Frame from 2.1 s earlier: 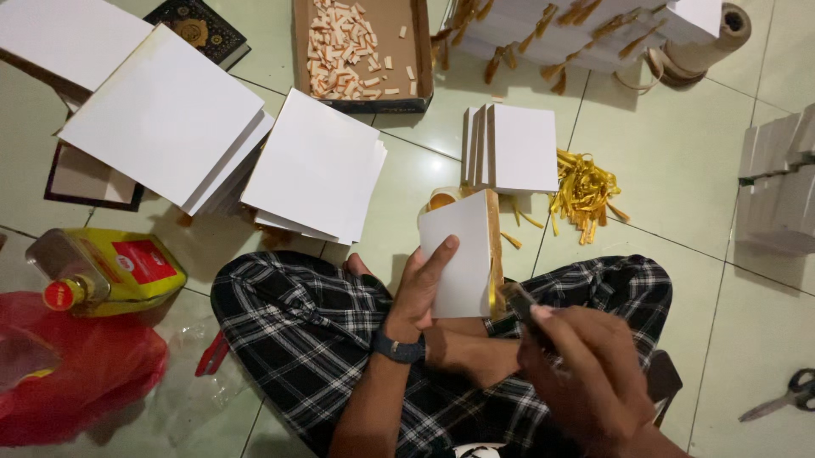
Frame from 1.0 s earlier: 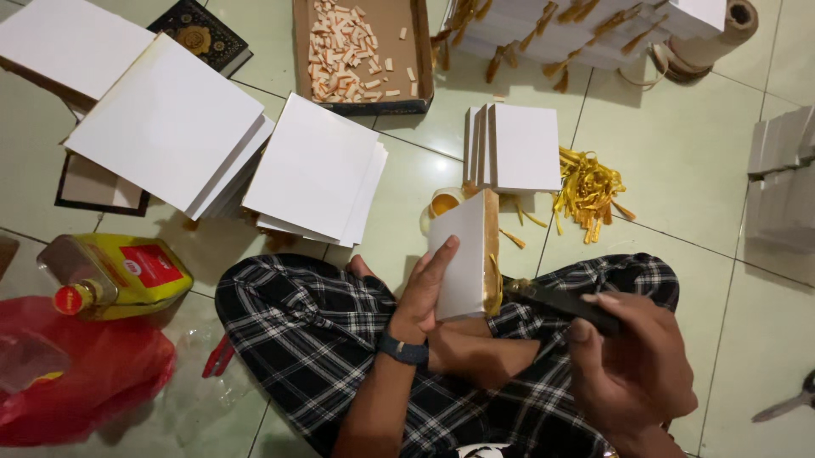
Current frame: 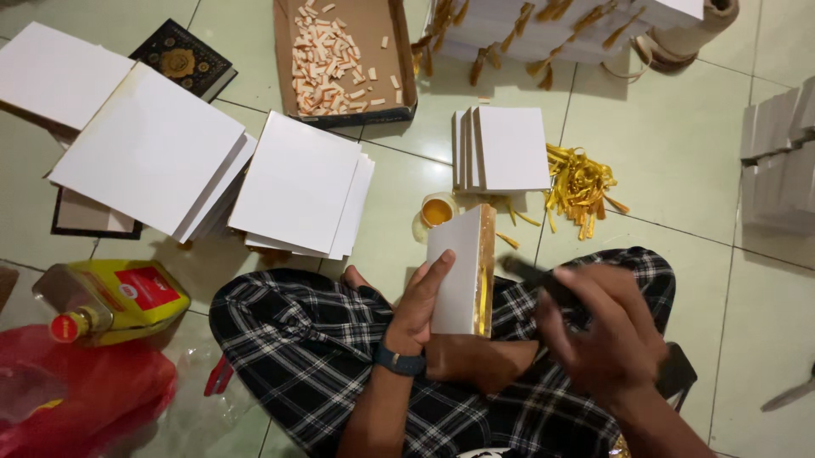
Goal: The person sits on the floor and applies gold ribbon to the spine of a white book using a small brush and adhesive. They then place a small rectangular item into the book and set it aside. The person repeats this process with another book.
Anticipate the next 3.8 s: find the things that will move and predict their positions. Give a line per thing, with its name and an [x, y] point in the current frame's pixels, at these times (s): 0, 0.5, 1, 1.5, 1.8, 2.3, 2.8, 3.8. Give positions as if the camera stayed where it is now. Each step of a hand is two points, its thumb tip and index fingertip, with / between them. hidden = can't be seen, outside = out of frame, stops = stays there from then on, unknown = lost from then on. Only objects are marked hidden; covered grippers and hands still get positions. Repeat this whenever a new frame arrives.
white book with gold ribbon: [460, 271] [468, 284] [467, 284] [468, 294] [472, 318] [466, 315] [397, 314] [437, 294]
small black-handled brush: [540, 279] [543, 245] [536, 257] [534, 261] [573, 194] [581, 192] [457, 257] hidden
left hand: [447, 264]/[432, 267] [454, 271]/[454, 264] [454, 270]/[465, 266] [455, 277]/[469, 273] [461, 292]/[479, 282] [452, 288]/[469, 279] [378, 284]/[408, 290] [421, 274]/[438, 266]
right hand: [552, 303]/[565, 275] [558, 257]/[575, 233] [555, 264]/[561, 247] [565, 264]/[567, 252] [587, 207]/[603, 187] [602, 212]/[619, 202] [452, 277]/[453, 266] [460, 170]/[462, 164]

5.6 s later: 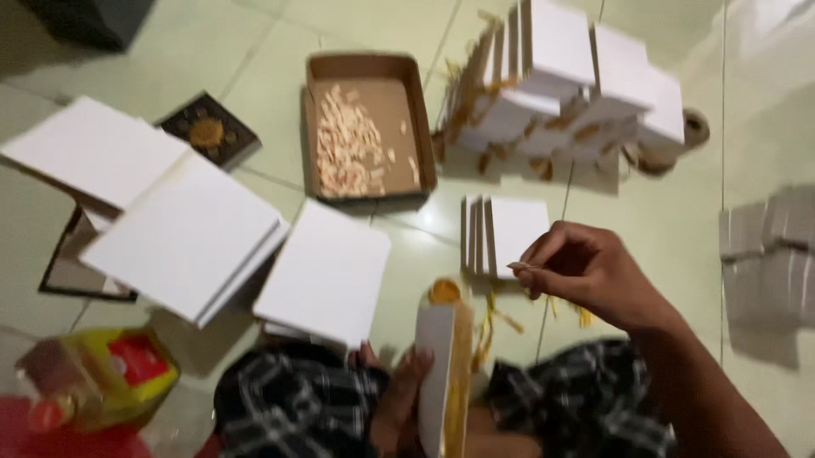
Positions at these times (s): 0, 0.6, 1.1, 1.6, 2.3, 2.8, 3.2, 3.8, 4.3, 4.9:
white book with gold ribbon: [443, 375] [443, 356] [448, 358] [449, 360] [455, 381] [465, 405] [470, 412] [471, 408] [489, 414] [504, 441]
small cream and orange headband strip: [520, 266] outside [479, 449] [474, 437] outside outside outside outside hidden hidden
small cream and orange headband strip: hidden hidden hidden [510, 440] [540, 383] [528, 358] [520, 360] [520, 370] [543, 381] hidden
left hand: [427, 364]/[398, 353] [429, 351]/[441, 330] [434, 354]/[440, 335] [434, 353]/[437, 334] [443, 364]/[451, 348] [456, 380]/[466, 357] [463, 383]/[476, 361] [468, 404]/[460, 358] [498, 419]/[489, 390] [463, 427]/[454, 398]
right hand: [523, 291]/[535, 285] outside outside/[486, 453] outside/[514, 441] [550, 413]/[541, 386] [543, 377]/[536, 366] [530, 370]/[521, 361] [533, 376]/[535, 351] [552, 414]/[555, 366] [558, 430]/[544, 378]

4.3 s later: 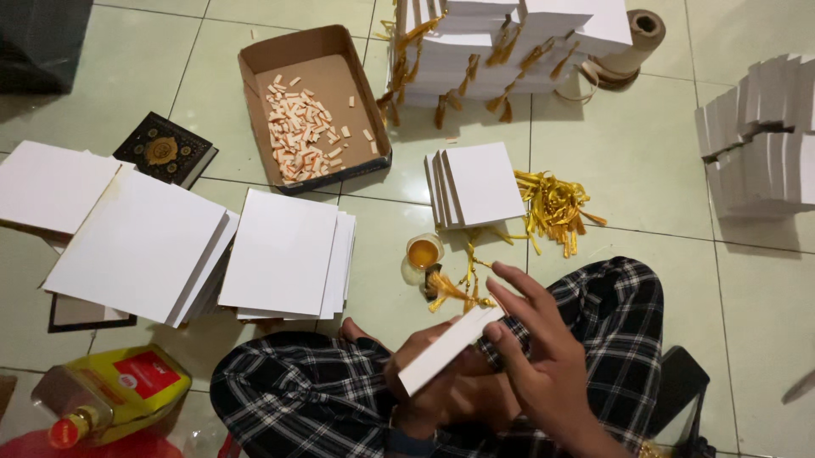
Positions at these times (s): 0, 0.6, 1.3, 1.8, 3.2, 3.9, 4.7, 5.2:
white book with gold ribbon: [450, 349] [458, 368] [460, 362] [437, 313] [438, 331] [435, 332] stops
small cream and orange headband strip: hidden hidden hidden [500, 338] [461, 325] [457, 323] stops
small cream and orange headband strip: [495, 309] hidden hidden [416, 247] [440, 267] [439, 267] [427, 266] [427, 270]
left hand: [466, 353]/[459, 330] [423, 363]/[414, 341] [460, 375]/[438, 364] [409, 317]/[405, 307] [427, 318]/[463, 316] [425, 320]/[451, 327] [420, 318]/[441, 314] [420, 322]/[438, 312]
right hand: [494, 333]/[493, 290] [499, 347]/[485, 303] [498, 342]/[490, 302] [529, 333]/[527, 291] [462, 344]/[450, 319] [450, 340]/[439, 309] [446, 337]/[431, 312] [448, 344]/[434, 321]

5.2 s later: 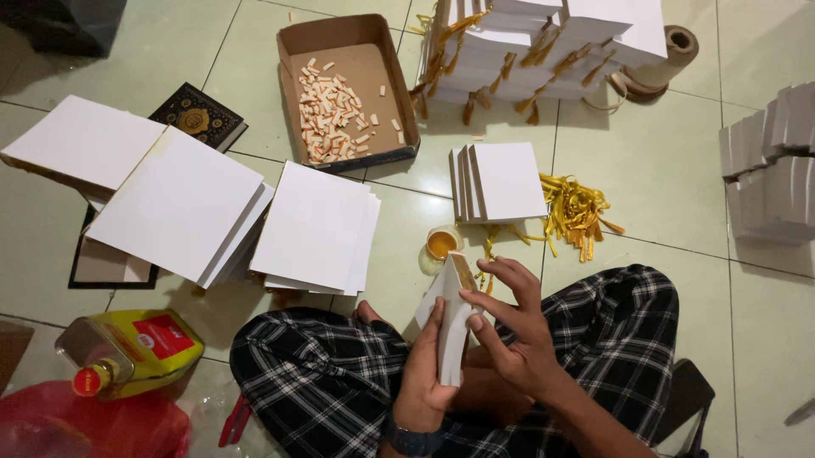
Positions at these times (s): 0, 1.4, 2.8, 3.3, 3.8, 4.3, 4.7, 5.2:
white book with gold ribbon: [452, 316] [510, 302] [417, 271] [431, 273] [444, 283] stops
small black-handled brush: [451, 267] [451, 267] [455, 269] [498, 275] [515, 282] [531, 255] [506, 316] [499, 278]
small cream and orange headband strip: [474, 309] [564, 265] [435, 211] [446, 214] [474, 222] stops
small cream and orange headband strip: [455, 254] [455, 331] [406, 323] [429, 328] [471, 346] [471, 349] [463, 346] [470, 340]
left hand: [439, 306]/[456, 299] [504, 335]/[481, 320] [427, 308]/[403, 301] [429, 338]/[422, 306] [461, 364]/[453, 320] [468, 347]/[451, 316] [452, 367]/[449, 322] [459, 363]/[456, 318]
right hand: [476, 323]/[464, 300] [559, 305]/[553, 274] [459, 292]/[452, 287] [513, 294]/[504, 271] [512, 287]/[507, 286] [539, 259]/[529, 259] [504, 323]/[495, 323] [501, 287]/[496, 294]

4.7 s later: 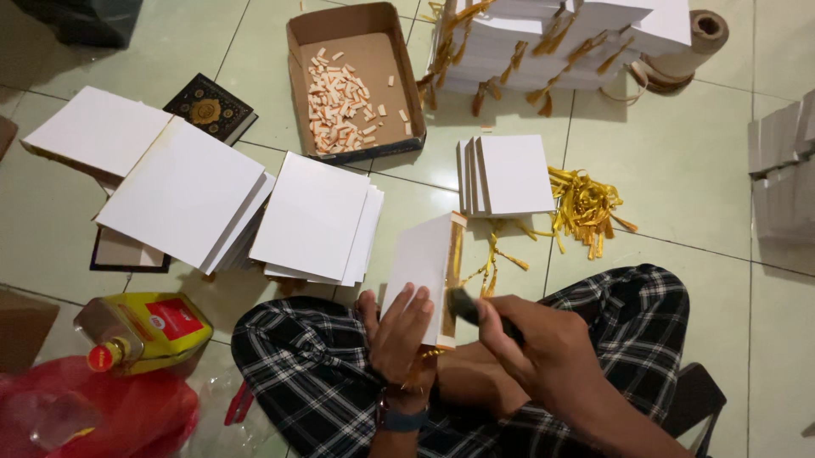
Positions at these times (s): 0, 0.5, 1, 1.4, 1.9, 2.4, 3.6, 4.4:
white book with gold ribbon: [425, 279] [431, 276] [433, 279] [429, 278] [428, 278] [397, 269] [464, 281] [469, 298]
small black-handled brush: [481, 314] [478, 275] [494, 251] [487, 307] [479, 303] [446, 277] hidden hidden
small cream and orange headband strip: [458, 219] [464, 218] [468, 220] [463, 219] [462, 221] [411, 208] [467, 218] [443, 231]
small cream and orange headband strip: [446, 341] [452, 336] [454, 341] [444, 336] [441, 336] [387, 324] [396, 296] [422, 370]
left hand: [432, 362]/[434, 317] [440, 358]/[441, 313] [437, 357]/[442, 315] [433, 350]/[438, 313] [425, 346]/[433, 312] [403, 308]/[383, 301] [436, 304]/[423, 274] [386, 454]/[330, 387]
right hand: [487, 321]/[480, 320] [486, 284]/[482, 291] [508, 256]/[501, 260] [504, 299]/[493, 311] [498, 296]/[488, 313] [452, 300]/[452, 284] [478, 313]/[477, 301] [499, 329]/[492, 305]

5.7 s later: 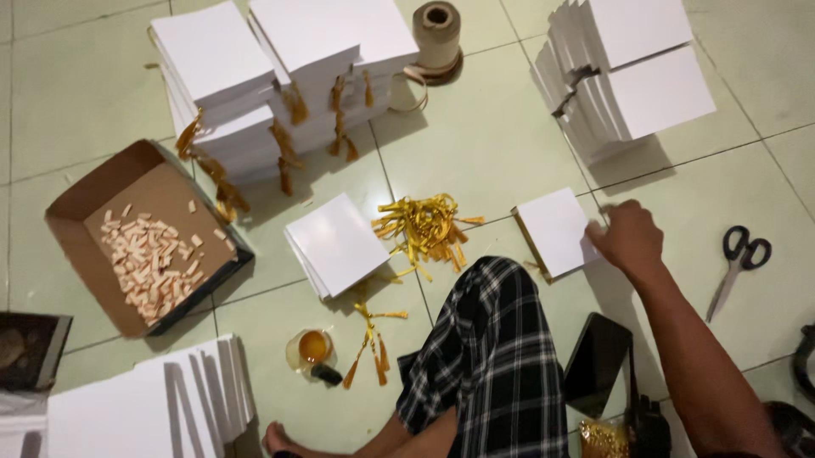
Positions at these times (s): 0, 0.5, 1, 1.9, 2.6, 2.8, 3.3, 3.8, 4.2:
white book with Arabic text pages: [340, 243] [340, 243] [340, 243] [365, 399] outside outside outside outside [356, 452]
right hand: [593, 231]/[603, 223] [600, 143]/[653, 97] [441, 235]/[439, 190] outside outside outside outside outside/[391, 453] outside/[380, 430]

